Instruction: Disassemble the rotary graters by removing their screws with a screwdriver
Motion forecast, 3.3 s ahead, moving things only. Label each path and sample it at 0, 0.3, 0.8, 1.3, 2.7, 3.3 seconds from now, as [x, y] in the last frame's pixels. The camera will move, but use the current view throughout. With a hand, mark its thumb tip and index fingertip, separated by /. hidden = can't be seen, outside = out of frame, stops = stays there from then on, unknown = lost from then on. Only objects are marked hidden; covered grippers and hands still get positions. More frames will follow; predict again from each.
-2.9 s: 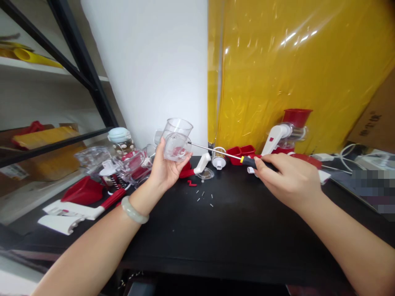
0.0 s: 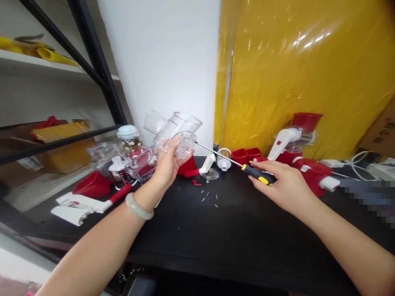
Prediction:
black and yellow screwdriver: [239, 164] [240, 164] [242, 158] [250, 169] [253, 174] [257, 172]
left hand: [181, 138]/[175, 137] [182, 140]/[173, 137] [179, 138]/[177, 137] [165, 133]/[181, 136] [167, 133]/[182, 136] [173, 136]/[185, 138]
right hand: [254, 176]/[252, 169] [253, 177]/[257, 174] [265, 169]/[255, 159] [267, 183]/[267, 186] [268, 194]/[269, 201] [274, 191]/[274, 193]

